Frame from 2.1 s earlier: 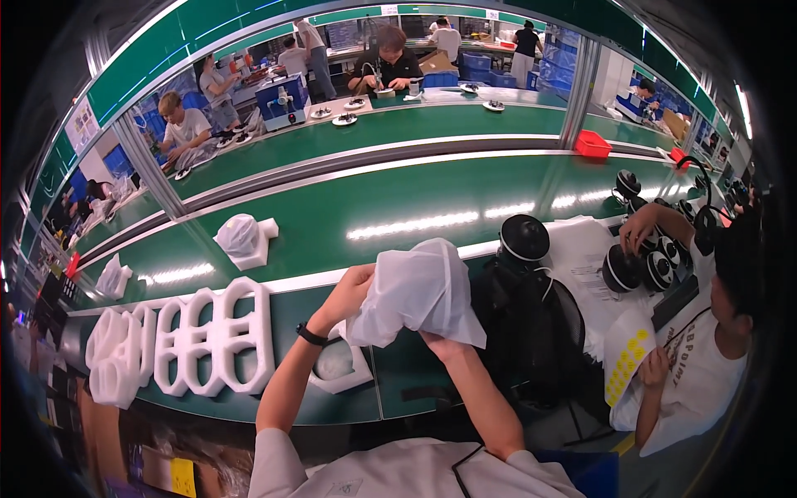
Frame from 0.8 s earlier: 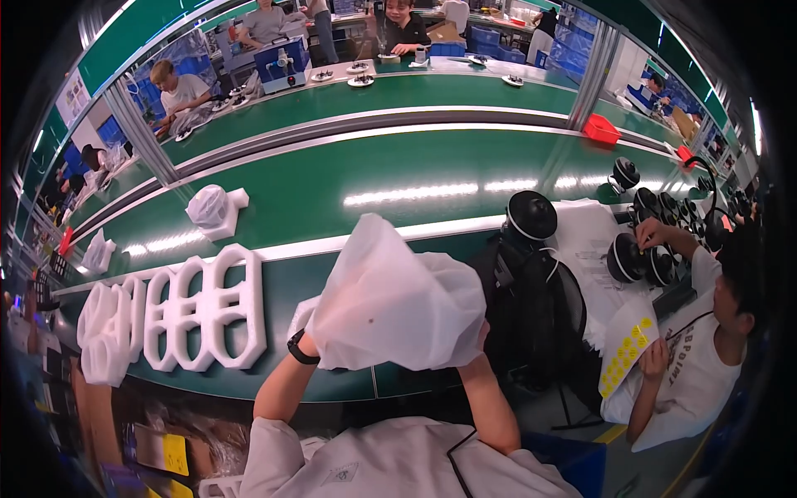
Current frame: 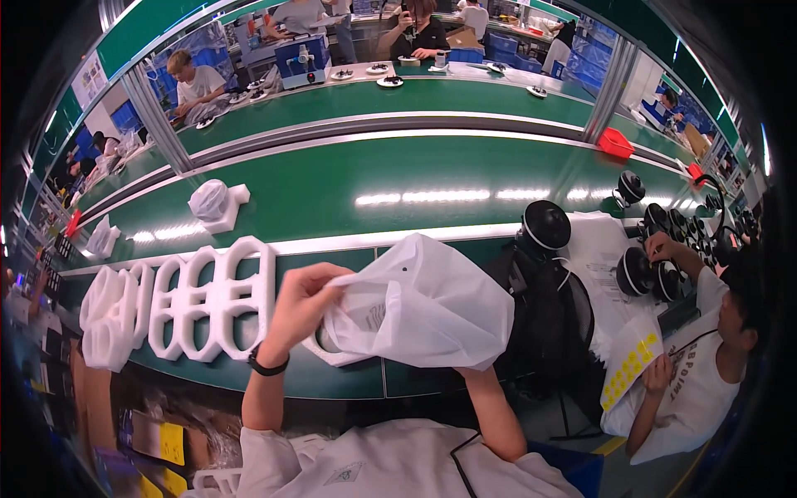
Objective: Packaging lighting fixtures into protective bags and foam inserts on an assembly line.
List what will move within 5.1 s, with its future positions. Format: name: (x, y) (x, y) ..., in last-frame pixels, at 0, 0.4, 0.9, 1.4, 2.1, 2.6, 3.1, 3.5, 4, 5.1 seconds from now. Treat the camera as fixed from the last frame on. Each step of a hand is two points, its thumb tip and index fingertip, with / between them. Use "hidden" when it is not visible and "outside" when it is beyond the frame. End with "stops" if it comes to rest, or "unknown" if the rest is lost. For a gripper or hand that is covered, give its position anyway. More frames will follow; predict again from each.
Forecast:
light fixture in white bag: (423, 305) (431, 290) (397, 318) (373, 331) (414, 387) (428, 339) (454, 325) (451, 301) (436, 323) (432, 326)
left hand: (344, 284)/(353, 279) (327, 339)/(325, 289) (376, 332)/(385, 314) (371, 317)/(376, 298) (469, 386)/(476, 365) (437, 299)/(451, 317) (467, 241)/(488, 270) (445, 228)/(452, 271) (440, 311)/(467, 276) (394, 278)/(417, 269)
right hand: (455, 329)/(450, 289) (470, 321)/(462, 286) (475, 328)/(426, 305) (450, 327)/(431, 306) (452, 344)/(443, 336) (510, 365)/(519, 287) (487, 355)/(464, 326) (474, 386)/(495, 298) (508, 328)/(443, 307) (483, 321)/(455, 305)

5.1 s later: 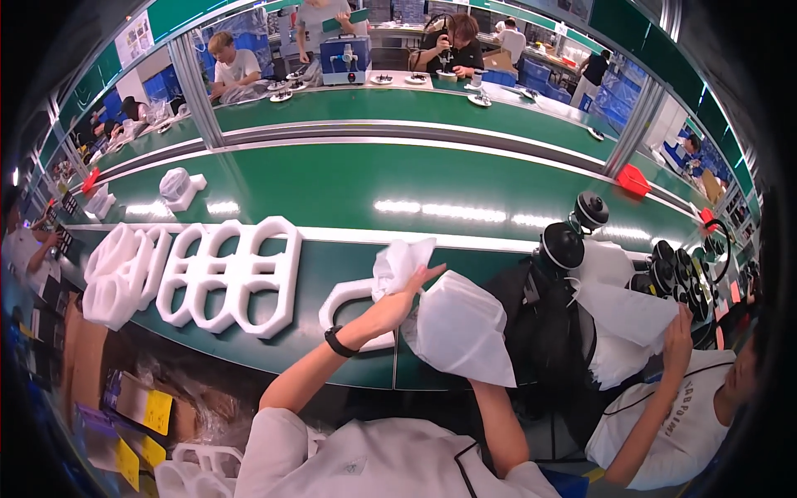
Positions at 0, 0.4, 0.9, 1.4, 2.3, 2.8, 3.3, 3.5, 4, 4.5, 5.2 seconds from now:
light fixture in white bag: (451, 321) (418, 312) (369, 308) (326, 298) (337, 296) (336, 302) (361, 275) (359, 266) (403, 181) (366, 167) (342, 164)
white foam ring insert: (352, 314) (352, 314) (352, 314) (364, 334) (368, 331) (370, 332) (374, 299) (373, 287) (393, 216) (375, 203) (347, 190)
black round light fixture: (590, 209) (590, 209) (590, 209) (590, 209) (590, 209) (590, 209) (590, 209) (590, 209) (590, 209) (590, 209) (493, 186)
left hand: (427, 269)/(445, 267) (388, 295)/(393, 284) (331, 294)/(356, 282) (324, 327)/(323, 304) (359, 336)/(336, 301) (360, 344)/(332, 305) (361, 322)/(337, 284) (361, 312)/(336, 272) (398, 220)/(382, 185) (376, 204)/(355, 178) (279, 296)/(256, 272)
right hand: (495, 324)/(471, 307) (457, 296)/(437, 287) (411, 314)/(404, 266) (352, 327)/(329, 263) (366, 329)/(323, 272) (359, 334)/(328, 272) (362, 316)/(388, 250) (359, 306)/(385, 242) (406, 208)/(432, 175) (514, 200)/(519, 215) (485, 200)/(486, 195)

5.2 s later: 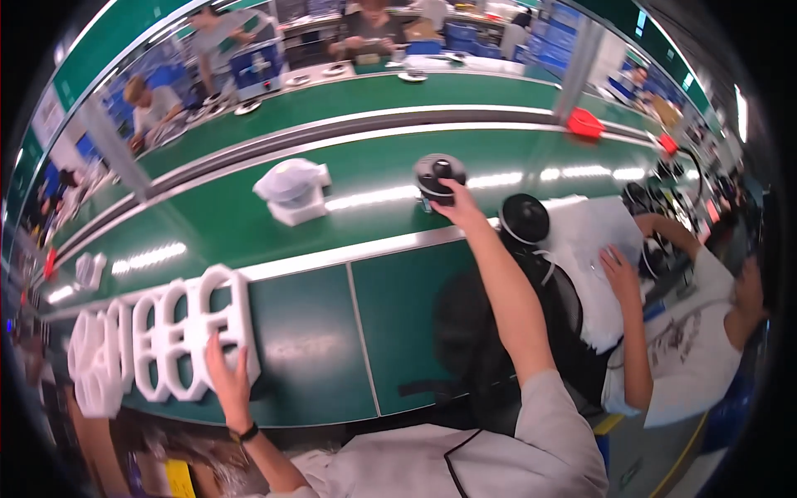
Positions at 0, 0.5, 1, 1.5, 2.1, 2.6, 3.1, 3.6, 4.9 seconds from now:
black round light fixture: (440, 178) (463, 220) (456, 228) stops
left hand: (244, 353)/(214, 335) (261, 376)/(227, 358) (258, 375)/(249, 375) (250, 363)/(228, 339) (384, 377)/(401, 363) (388, 382)/(399, 371) (465, 370)/(472, 362) (428, 342)/(433, 337) (381, 394)/(383, 369)
right hand: (435, 186)/(435, 179) (463, 221)/(458, 221) (491, 228)/(513, 209) (610, 412)/(618, 400) outside (469, 477)/(464, 480) outside outside outside

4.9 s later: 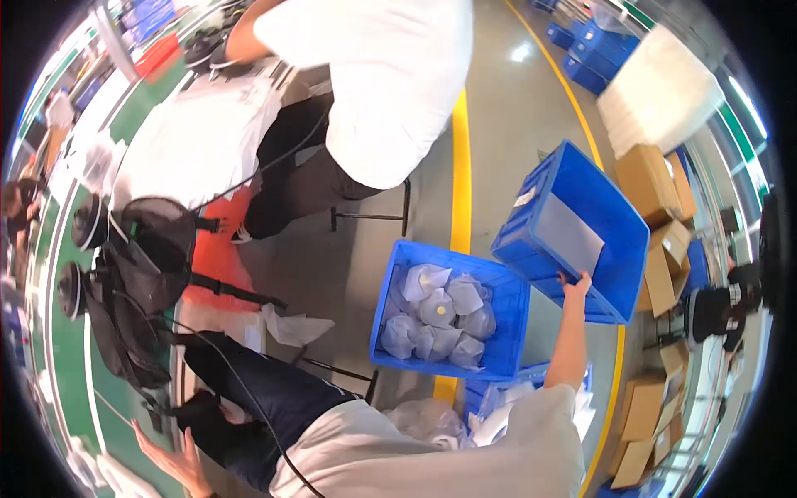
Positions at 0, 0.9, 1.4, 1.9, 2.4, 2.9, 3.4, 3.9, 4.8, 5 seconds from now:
empty blue plastic bin: (573, 234) (507, 211) (492, 209) (488, 214) stops
blue bin of bagged fixtures: (450, 311) (450, 311) (450, 311) (450, 311) (459, 311) (411, 307) stops
left hand: (173, 429)/(133, 422) (173, 447)/(143, 420) (172, 448)/(144, 417) (170, 440)/(143, 415) (173, 438)/(146, 404) (170, 449)/(142, 418) (179, 447)/(145, 415) (177, 445)/(143, 412) (181, 441)/(148, 410) (180, 437)/(146, 406)
right hand: (580, 265)/(576, 261) (518, 240)/(513, 241) (510, 238)/(507, 238) (492, 314)/(490, 315) (450, 360)/(449, 361) (390, 314)/(391, 319) (376, 308)/(373, 308) (384, 300)/(376, 310) unknown

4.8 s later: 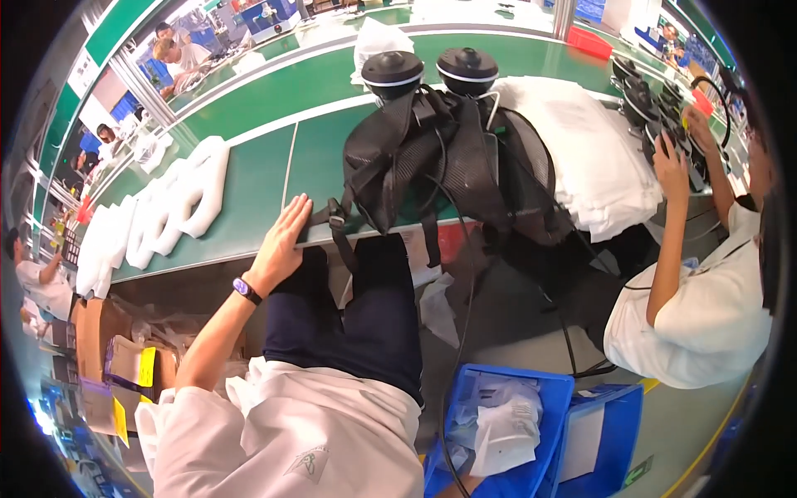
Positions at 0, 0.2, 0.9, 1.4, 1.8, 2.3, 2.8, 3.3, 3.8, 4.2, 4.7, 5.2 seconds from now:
light fixture in white bag: hidden hidden (280, 131) (267, 124) stops
light fixture in white bag: (379, 44) (379, 44) (379, 44) (379, 44) (379, 44) (329, 73) (313, 34) (303, 60) (283, 77) (231, 116) (236, 125) (230, 128)
left hand: (286, 245)/(304, 201) (290, 244)/(309, 199) (206, 175)/(197, 160) (210, 183)/(202, 166) (207, 169)/(198, 146) (306, 62)/(309, 75) (297, 22)/(309, 33) (294, 37)/(312, 58) (278, 74)/(285, 85) (230, 113)/(246, 124) (210, 163)/(208, 155) (221, 160)/(201, 145)

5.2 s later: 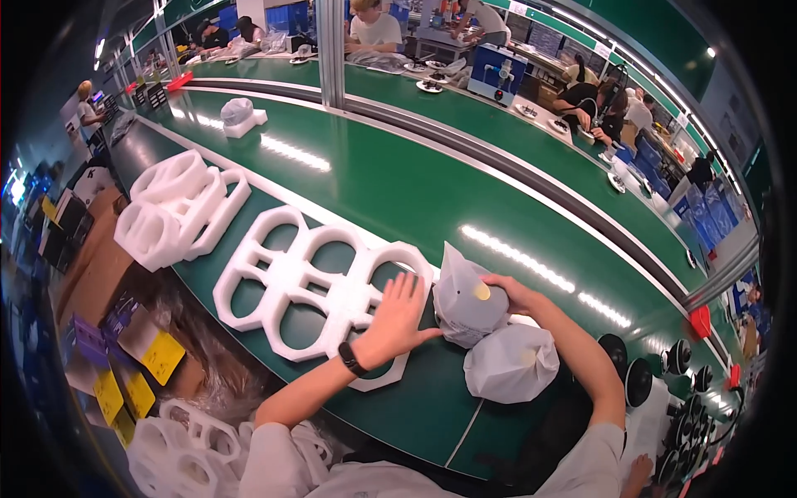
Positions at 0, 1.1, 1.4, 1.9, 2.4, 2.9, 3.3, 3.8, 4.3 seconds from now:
white foam insert sheet: (321, 294) (252, 274) (258, 275) (261, 277) (262, 277) (232, 266) (210, 253) (195, 252) (201, 196)
white foam ring insert: hidden (381, 239) (351, 208) (343, 225) (386, 268) stops
white foam ring insert: hidden (379, 350) (355, 318) (364, 355) (388, 385) stops
white foam ring insert: hidden hidden hidden hidden (302, 242) (287, 213) (286, 205) (315, 227) (295, 228)
white foam ring insert: hidden hidden hidden hidden (289, 310) (285, 297) (308, 318) stops
left hand: (433, 323)/(417, 274) (267, 230)/(262, 258) (313, 225)/(295, 237) (323, 195)/(333, 215) (286, 246)/(261, 227) (257, 203)/(256, 211) (256, 197)/(244, 207) (223, 193)/(224, 201) (221, 172)/(222, 189)
right hand: (482, 273)/(468, 285) (417, 289)/(403, 285) (389, 272)/(420, 241) (376, 312)/(395, 272) (332, 324)/(356, 315) (321, 296)/(326, 270) (313, 270)/(346, 243) (315, 216)/(354, 221) (244, 276)/(256, 261)

